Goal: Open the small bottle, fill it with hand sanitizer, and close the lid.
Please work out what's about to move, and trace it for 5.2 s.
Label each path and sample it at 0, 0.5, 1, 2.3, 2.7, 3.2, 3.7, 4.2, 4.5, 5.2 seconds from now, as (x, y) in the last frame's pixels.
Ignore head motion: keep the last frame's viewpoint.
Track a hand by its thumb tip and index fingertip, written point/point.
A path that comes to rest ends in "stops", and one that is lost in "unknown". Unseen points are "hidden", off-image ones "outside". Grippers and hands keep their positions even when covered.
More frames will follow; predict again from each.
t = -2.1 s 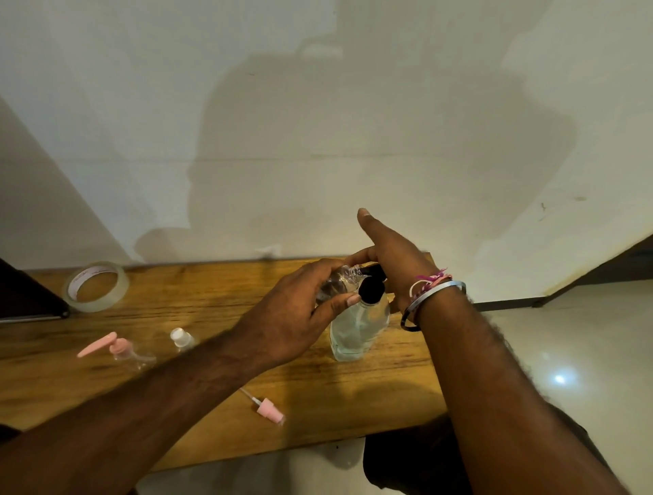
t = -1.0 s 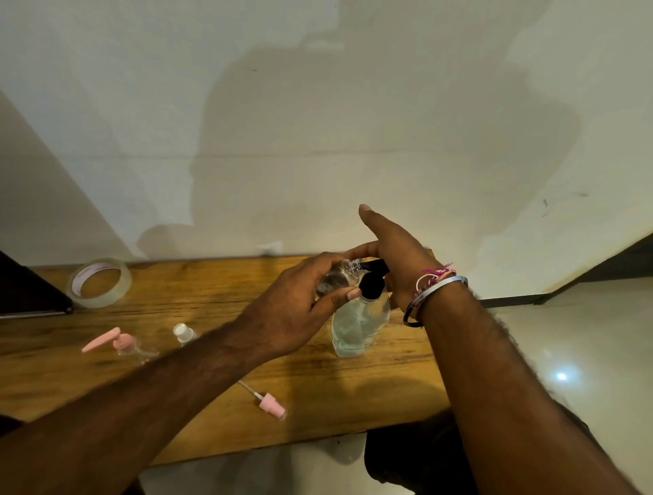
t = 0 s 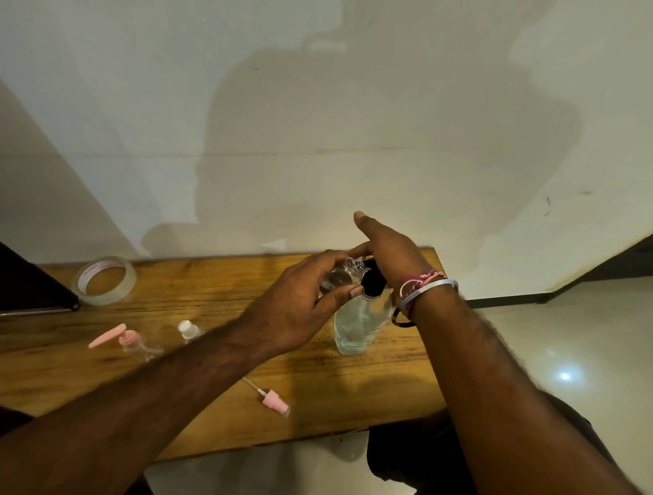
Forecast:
left hand: (359, 281)/(355, 254) (359, 284)/(356, 255) (358, 291)/(352, 267) (356, 288)/(354, 268) (356, 281)/(351, 257) stops
right hand: (356, 214)/(345, 253) (354, 208)/(344, 253) (362, 220)/(359, 251) (355, 254)/(367, 239) (348, 199)/(337, 244) (352, 210)/(339, 256) (347, 227)/(336, 248) (339, 214)/(338, 253) (342, 210)/(342, 250) (337, 197)/(332, 246)

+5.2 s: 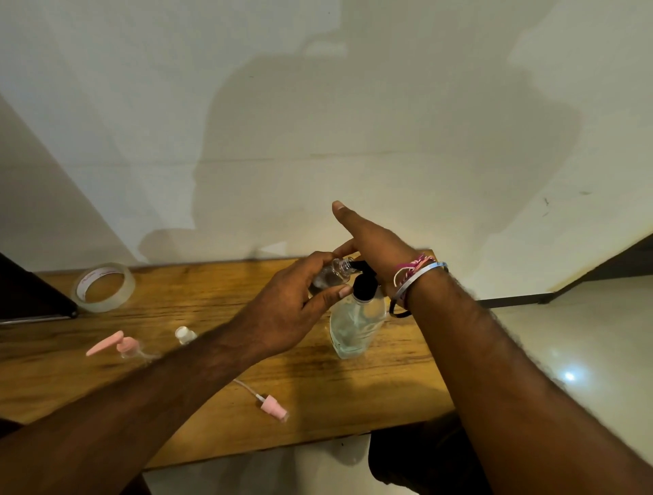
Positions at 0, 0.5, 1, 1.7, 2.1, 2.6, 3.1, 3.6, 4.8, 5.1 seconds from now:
right hand: (333, 201)/(330, 250) (340, 205)/(333, 257) (361, 205)/(335, 254) (348, 208)/(334, 255) (345, 212)/(344, 256) (346, 200)/(329, 243) (351, 209)/(331, 256) (348, 204)/(330, 253) (358, 220)/(351, 252) (345, 207)/(332, 252)

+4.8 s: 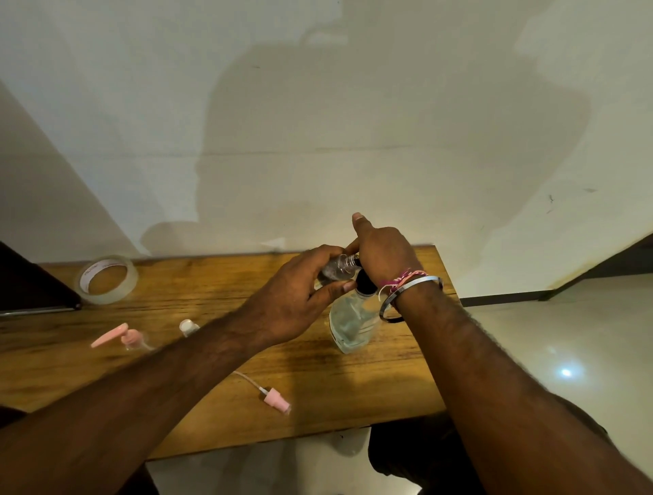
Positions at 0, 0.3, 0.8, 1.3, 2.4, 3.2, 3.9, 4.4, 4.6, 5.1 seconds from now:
right hand: (362, 214)/(354, 246) (349, 200)/(336, 246) (352, 203)/(339, 250) (352, 210)/(342, 250) (347, 217)/(347, 249) (346, 205)/(336, 241) (345, 212)/(338, 254) (353, 239)/(348, 234) (345, 211)/(337, 252) (343, 213)/(334, 242)

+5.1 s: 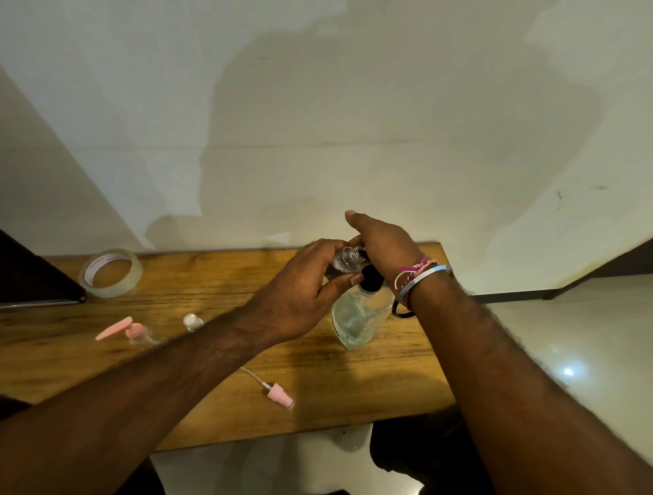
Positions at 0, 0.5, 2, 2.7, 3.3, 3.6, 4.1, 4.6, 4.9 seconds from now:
right hand: (350, 209)/(341, 238) (357, 213)/(349, 243) (344, 203)/(340, 246) (358, 220)/(347, 245) (352, 198)/(336, 247) (356, 227)/(341, 247) (358, 212)/(338, 247) (362, 197)/(343, 247) (367, 200)/(346, 237)

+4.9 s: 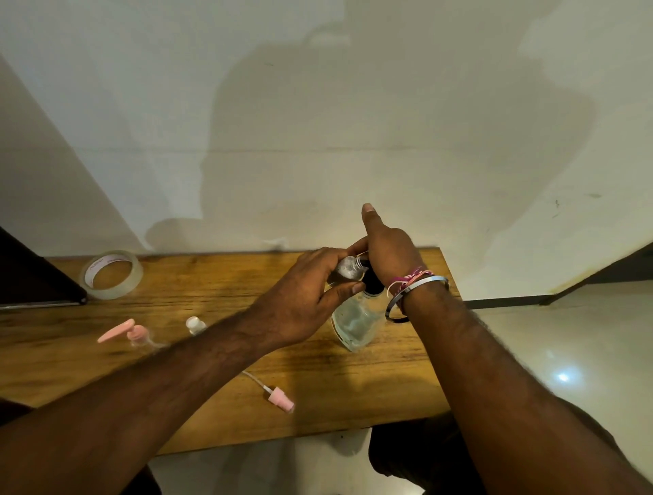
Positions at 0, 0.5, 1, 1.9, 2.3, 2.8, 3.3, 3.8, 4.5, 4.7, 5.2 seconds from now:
small clear plastic bottle: (347, 269) (349, 268) (347, 269) (348, 269) (345, 268) (327, 271) (304, 303) (250, 370) (247, 368) (250, 361) (264, 358)
pink spray cap with dip tube: (280, 399) (280, 399) (280, 399) (280, 399) (280, 399) (280, 399) (280, 399) (280, 399) (285, 365) (299, 341) (308, 316)
left hand: (359, 284)/(355, 264) (361, 281)/(357, 262) (360, 282)/(355, 264) (359, 282)/(355, 263) (359, 280)/(356, 259) (345, 279)/(341, 261) (325, 310)/(320, 292) (270, 377)/(263, 351) (264, 371)/(259, 350) (268, 363)/(262, 342) (282, 361)/(275, 341)
right hand: (370, 206)/(348, 242) (369, 195)/(342, 251) (363, 204)/(343, 253) (359, 203)/(340, 253) (356, 200)/(338, 252) (362, 201)/(348, 241) (371, 248)/(377, 238) (279, 391)/(281, 368) (270, 377)/(288, 363) (297, 352)/(302, 339) (302, 332)/(298, 311)

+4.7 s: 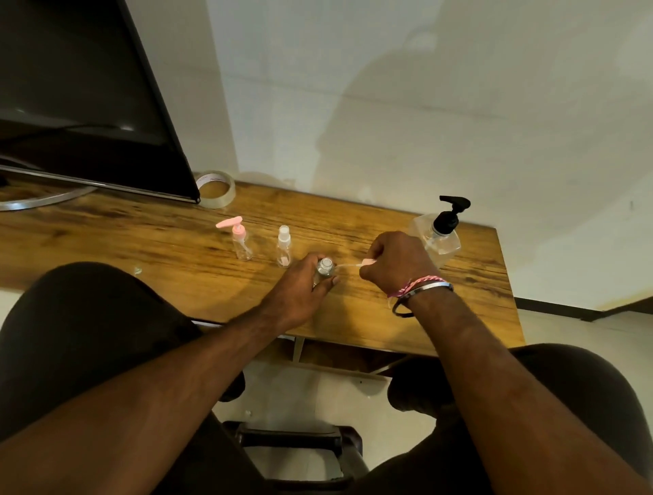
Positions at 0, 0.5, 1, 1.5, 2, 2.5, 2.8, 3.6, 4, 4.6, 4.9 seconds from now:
pink spray cap with dip tube: (367, 263) (387, 235) (366, 247) (358, 251) (374, 241) (352, 254) (346, 258) stops
left hand: (337, 276)/(334, 261) (347, 279)/(343, 264) (347, 277)/(342, 264) (348, 277)/(343, 263) (347, 277)/(343, 264) (346, 277)/(345, 261) stops
right hand: (366, 269)/(371, 261) (382, 245)/(381, 229) (359, 256)/(357, 241) (354, 260)/(350, 244) (369, 251)/(367, 237) (349, 263)/(344, 253) (345, 268)/(339, 260) (336, 263)/(335, 234) (332, 270)/(337, 231) (339, 275)/(338, 261) (336, 265)/(351, 261)

